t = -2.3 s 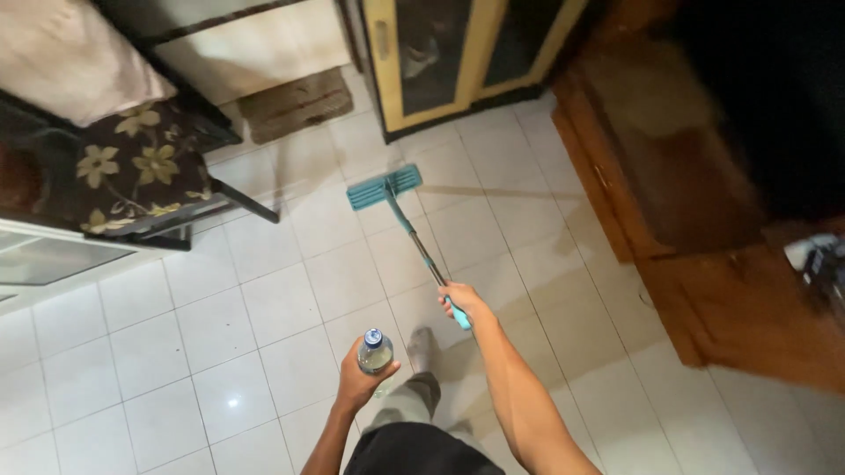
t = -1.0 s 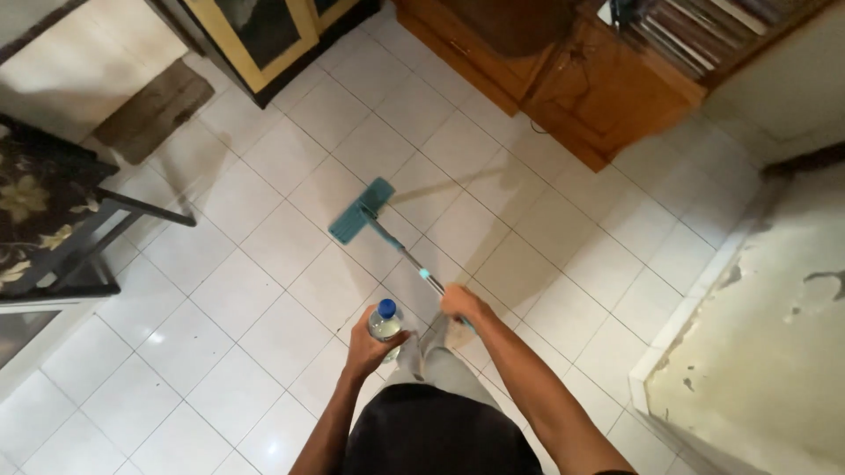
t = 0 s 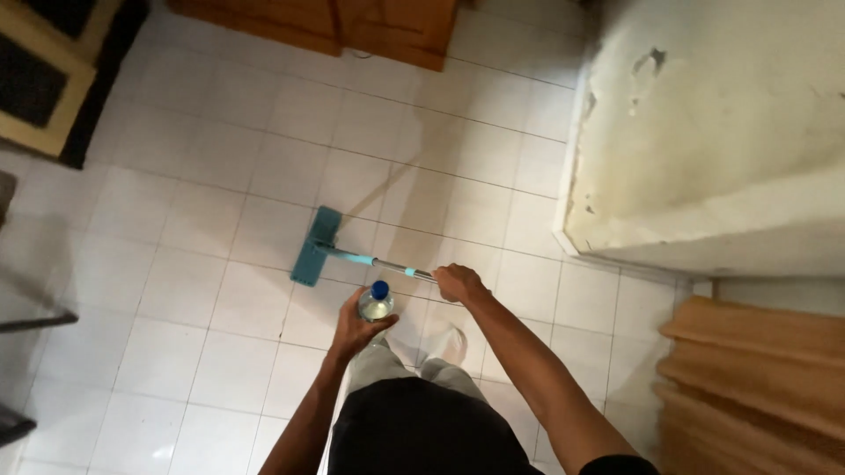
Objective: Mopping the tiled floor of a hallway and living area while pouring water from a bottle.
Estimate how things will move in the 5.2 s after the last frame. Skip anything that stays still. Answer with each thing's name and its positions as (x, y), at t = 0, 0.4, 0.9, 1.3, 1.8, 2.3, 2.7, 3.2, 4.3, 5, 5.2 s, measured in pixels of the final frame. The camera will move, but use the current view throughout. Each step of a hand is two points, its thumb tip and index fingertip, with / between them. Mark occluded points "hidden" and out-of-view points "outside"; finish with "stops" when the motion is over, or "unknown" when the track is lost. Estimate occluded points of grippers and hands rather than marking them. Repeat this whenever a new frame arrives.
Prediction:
teal flat mop with metal handle: (370, 261) (483, 287) (560, 310) (548, 306) (471, 301) (618, 317) (728, 380) (669, 419) (768, 345) (698, 405) (723, 405)
clear plastic bottle with blue cap: (376, 306) (481, 338) (476, 321) (438, 333) (435, 340) (543, 350) (615, 365) (644, 365) (607, 346) (668, 362) (694, 373)
left hand: (402, 320)/(383, 293) (501, 358)/(489, 326) (499, 345)/(483, 309) (461, 355)/(443, 324) (461, 360)/(441, 330) (565, 374)/(545, 343) (632, 391)/(617, 356) (654, 390)/(645, 366) (626, 368)/(608, 346) (673, 387)/(668, 364) (699, 397)/(693, 375)
right hand: (441, 287)/(443, 286) (563, 325)/(565, 318) (657, 361)/(653, 351) (633, 353)/(632, 350) (553, 331)/(556, 330) (709, 370)/(708, 372) (821, 466)/(811, 466) outside (731, 358)/(735, 355) (663, 456)/(656, 463) (687, 442)/(670, 437)

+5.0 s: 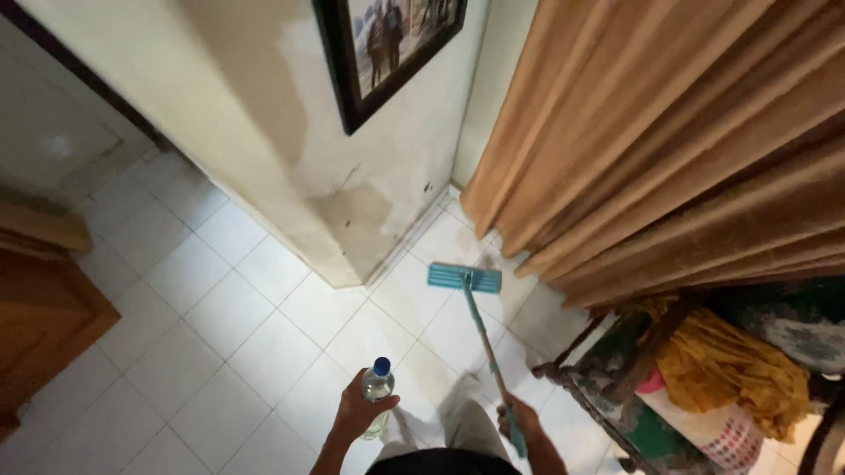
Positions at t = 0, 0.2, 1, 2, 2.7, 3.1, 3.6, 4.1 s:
teal flat mop with metal handle: (479, 325) (482, 311) (494, 221) (510, 344) (517, 327) (523, 286) (555, 348) (550, 454)
clear plastic bottle with blue cap: (378, 387) (400, 366) (445, 374) (426, 410) (431, 442) (464, 450) (532, 450) outside
left hand: (398, 399)/(383, 384) (421, 378)/(405, 365) (469, 376)/(445, 367) (450, 418)/(432, 403) (456, 447)/(437, 433) (489, 455)/(470, 438) (558, 462)/(537, 442) outside
right hand: (503, 389)/(505, 402) (493, 368)/(487, 376) (492, 248)/(493, 251) (562, 436)/(554, 441) (538, 385)/(538, 400) (534, 328)/(529, 326) (587, 412)/(578, 415) outside

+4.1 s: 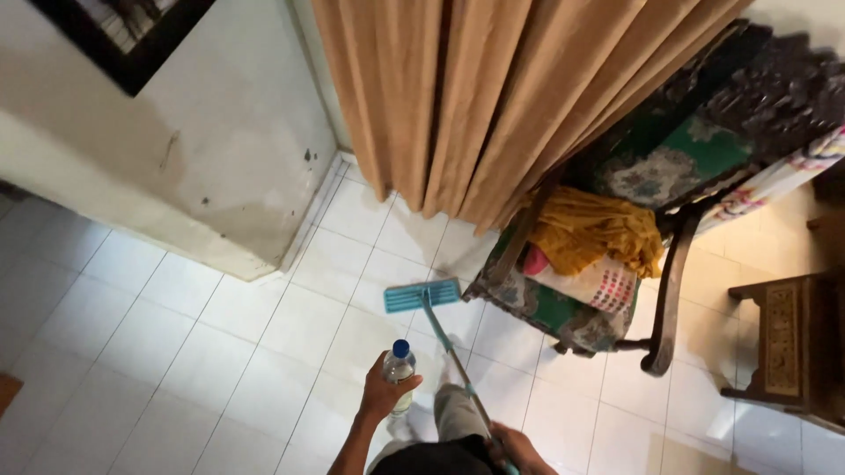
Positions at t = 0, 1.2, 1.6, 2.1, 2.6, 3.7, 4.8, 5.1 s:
teal flat mop with metal handle: (446, 344) (439, 362) (427, 285) (476, 331) (495, 371) (494, 389) (386, 336) (437, 374)
clear plastic bottle with blue cap: (399, 371) (368, 421) (386, 392) (413, 362) (401, 376) (396, 392) outside outside
left hand: (421, 377)/(407, 362) (391, 428)/(378, 411) (409, 395)/(392, 384) (434, 357)/(415, 355) (421, 361)/(399, 372) (414, 371)/(381, 380) outside outside
right hand: (489, 426)/(488, 437) (472, 431)/(467, 425) (452, 342)/(449, 346) (546, 400)/(550, 400) (598, 446)/(597, 449) (587, 460)/(593, 469) (427, 383)/(428, 387) (507, 411)/(512, 415)

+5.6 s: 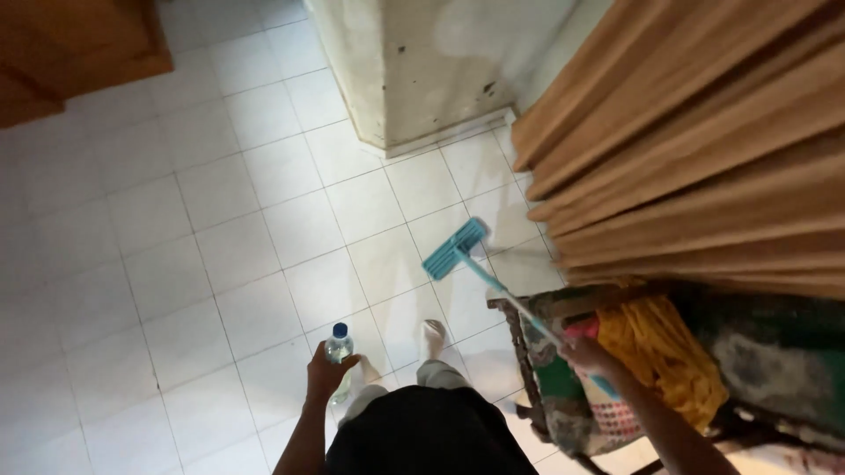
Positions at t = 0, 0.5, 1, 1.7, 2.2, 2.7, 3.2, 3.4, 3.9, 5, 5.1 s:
teal flat mop with metal handle: (502, 289) (475, 246) (379, 273) (366, 292) (263, 325) (123, 388) (137, 380) (73, 400) outside outside outside
clear plastic bottle with blue cap: (339, 352) (364, 361) (323, 405) (334, 473) outside outside outside outside outside outside outside
left hand: (358, 357)/(338, 345) (388, 354)/(361, 351) (342, 385)/(316, 396) (342, 452)/(333, 469) (289, 457)/(276, 474) outside outside outside outside outside outside
right hand: (559, 349)/(565, 360) (559, 274)/(553, 259) (462, 263)/(453, 252) (450, 272)/(441, 259) (342, 303)/(336, 289) (204, 363)/(207, 357) (218, 352)/(217, 336) (152, 366)/(151, 354) (52, 411)/(58, 405) outside outside

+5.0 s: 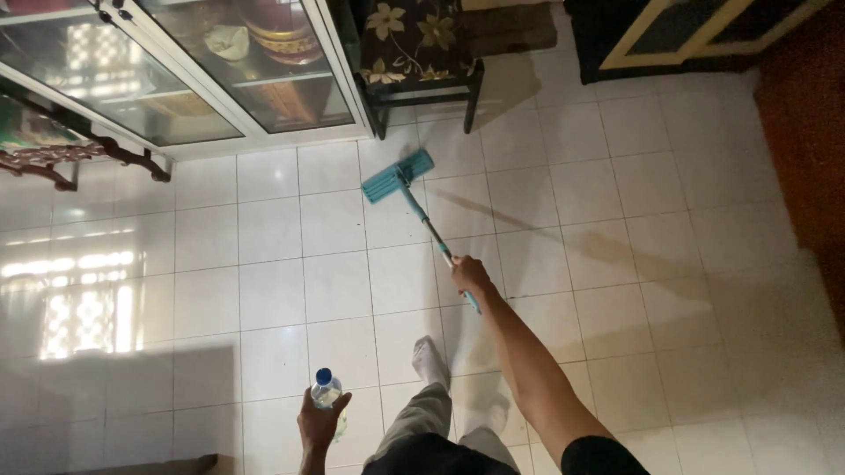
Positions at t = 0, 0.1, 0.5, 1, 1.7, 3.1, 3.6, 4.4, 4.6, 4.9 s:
teal flat mop with metal handle: (424, 219) (428, 225) (485, 283) (497, 445) (472, 292) (477, 356) (471, 328) (496, 460) (491, 419) (475, 351)
clear plastic bottle with blue cap: (326, 395) (321, 390) (343, 401) (371, 440) (317, 423) (345, 427) (331, 426) (374, 438) (357, 435) (326, 418)
left hand: (348, 397)/(327, 392) (342, 392)/(321, 387) (365, 408)/(345, 394) (390, 454)/(373, 429) (340, 433)/(316, 416) (366, 441)/(344, 419) (352, 437)/(330, 418) (392, 457)/(374, 430) (378, 448)/(358, 422) (349, 420)/(330, 398)
right hand: (455, 268)/(456, 257) (462, 277)/(458, 270) (523, 355)/(520, 340) outside (479, 360)/(481, 348) (482, 428)/(478, 417) (476, 382)/(481, 378) outside outside (478, 416)/(484, 401)

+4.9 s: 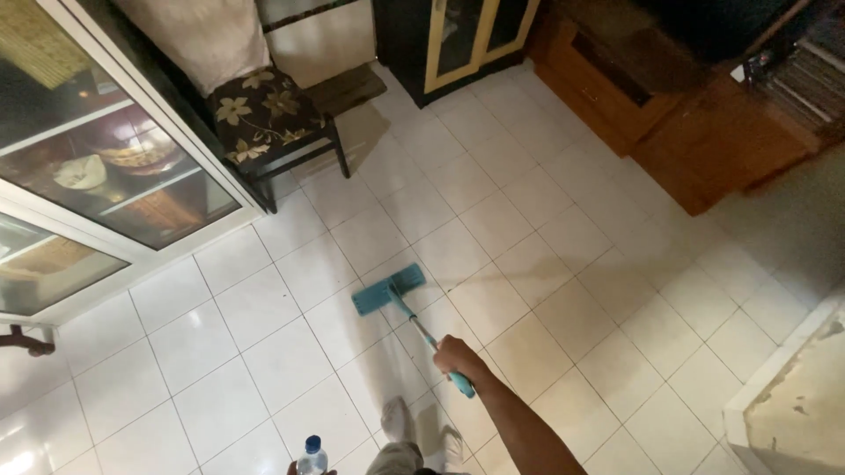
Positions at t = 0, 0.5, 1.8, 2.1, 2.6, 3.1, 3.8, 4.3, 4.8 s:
teal flat mop with metal handle: (412, 317) (422, 333) (487, 410) (440, 348) (395, 309) (415, 381) (332, 349) (292, 310) (388, 421)
clear plastic bottle with blue cap: (312, 463) (345, 402) outside outside outside outside outside outside outside
left hand: (335, 450)/(308, 444) (366, 412)/(345, 399) outside outside outside outside outside outside outside
right hand: (438, 366)/(441, 356) (441, 382)/(436, 378) outside/(530, 470) (478, 415)/(473, 397) (411, 364)/(406, 362) (494, 453)/(488, 433) (386, 411)/(389, 395) (342, 357)/(346, 357) outside

